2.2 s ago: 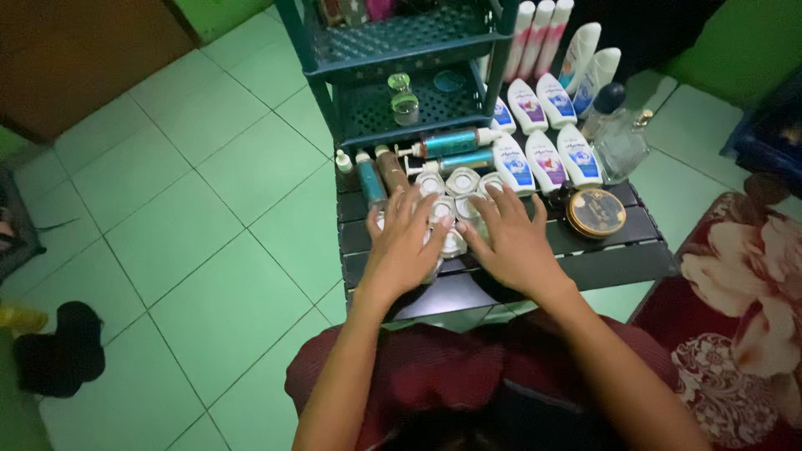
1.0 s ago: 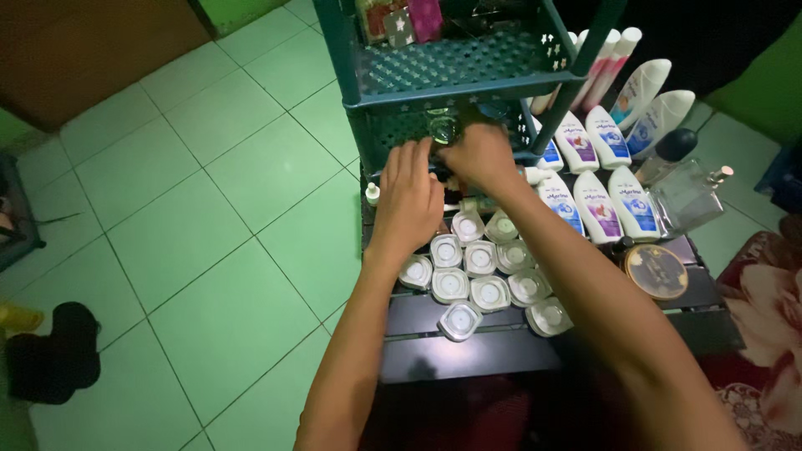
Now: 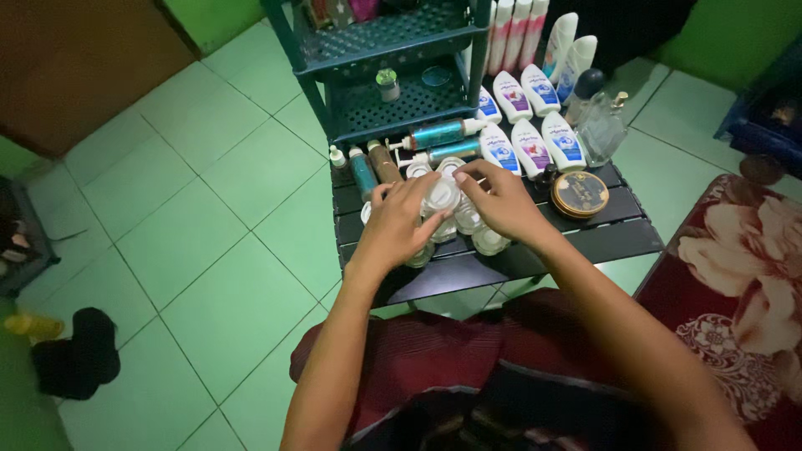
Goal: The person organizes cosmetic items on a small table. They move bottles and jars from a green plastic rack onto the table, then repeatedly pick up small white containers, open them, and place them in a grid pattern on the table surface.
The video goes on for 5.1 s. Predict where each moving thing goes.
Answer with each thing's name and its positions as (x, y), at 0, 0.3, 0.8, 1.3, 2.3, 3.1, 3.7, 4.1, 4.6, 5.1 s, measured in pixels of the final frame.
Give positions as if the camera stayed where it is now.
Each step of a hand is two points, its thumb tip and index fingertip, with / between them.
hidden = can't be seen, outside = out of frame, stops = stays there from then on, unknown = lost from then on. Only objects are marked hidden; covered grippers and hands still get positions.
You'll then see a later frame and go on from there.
small clear cream jar: (387, 84) (387, 84) (387, 84) (387, 84) hidden (426, 147) (473, 178) (480, 180) (492, 184) (494, 184)
left hand: (446, 216)/(436, 173) (440, 222)/(432, 179) (420, 198)/(397, 154) (384, 123)/(369, 95) (386, 119)/(377, 127) (431, 165)/(422, 123) (481, 189)/(481, 158) (486, 194)/(490, 162) (489, 197)/(504, 167) (493, 204)/(505, 161)
right hand: (459, 179)/(459, 175) (463, 186)/(461, 180) (450, 173)/(451, 163) (405, 94)/(409, 93) (400, 103)/(400, 96) (445, 148)/(445, 141) (501, 187)/(496, 172) (507, 203)/(500, 186) (507, 205)/(506, 186) (512, 200)/(509, 182)

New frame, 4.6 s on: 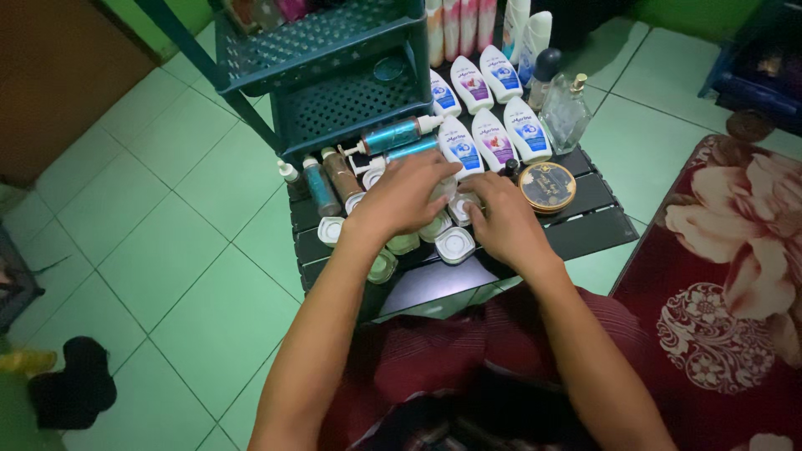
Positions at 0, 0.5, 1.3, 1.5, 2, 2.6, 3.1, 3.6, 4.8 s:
small clear cream jar: (444, 190) (445, 190) (434, 182) stops
left hand: (445, 202)/(458, 169) (450, 209)/(458, 163) (363, 187)/(355, 164) (344, 185)/(337, 166) (341, 183)/(326, 161) (346, 189)/(334, 168) (350, 190)/(336, 169) (347, 173)/(342, 153) (641, 123)/(654, 65)
right hand: (465, 208)/(461, 188) (469, 203)/(465, 184) (421, 144)/(435, 153) (385, 161)/(379, 103) (406, 181)/(406, 161) (416, 188)/(418, 174) (420, 197)/(424, 188) (457, 132)/(461, 110) (666, 120)/(691, 112)

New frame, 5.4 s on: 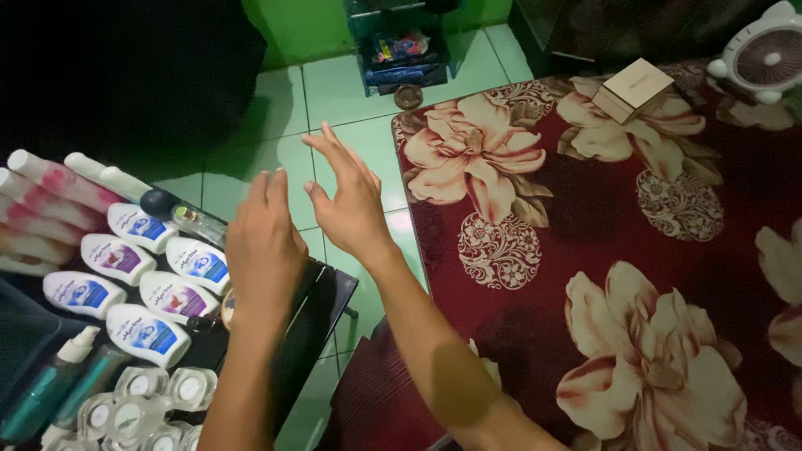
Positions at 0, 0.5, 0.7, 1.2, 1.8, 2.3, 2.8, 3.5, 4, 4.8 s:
white dropper cap: outside outside outside outside outside outside outside (82, 449) outside outside
left hand: (285, 216)/(277, 170) (217, 242)/(201, 224) (145, 320)/(96, 277) outside outside outside outside outside outside outside
right hand: (311, 184)/(309, 136) (240, 195)/(262, 200) (193, 251)/(160, 188) (60, 417)/(13, 393) outside/(6, 436) (61, 446)/(32, 425) outside/(28, 430) outside outside (33, 448)/outside

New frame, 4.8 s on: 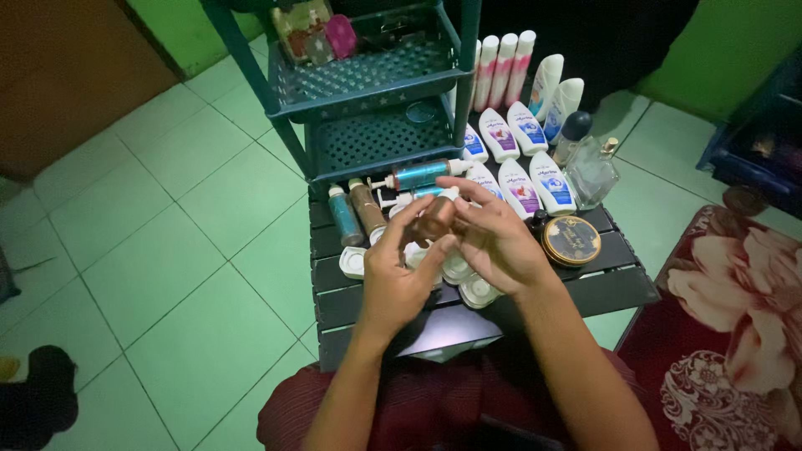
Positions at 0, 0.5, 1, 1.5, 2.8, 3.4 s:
white dropper cap: (449, 195) (451, 196) (449, 204) (444, 194) (479, 162) (464, 171)
left hand: (450, 241)/(429, 197) (441, 235)/(423, 201) (451, 238)/(440, 204) (444, 232)/(437, 199) (437, 229)/(430, 198) (435, 227)/(426, 197)
right hand: (462, 204)/(438, 182) (450, 214)/(445, 174) (458, 217)/(452, 188) (442, 201)/(444, 165) (479, 177)/(489, 141) (477, 182)/(472, 153)

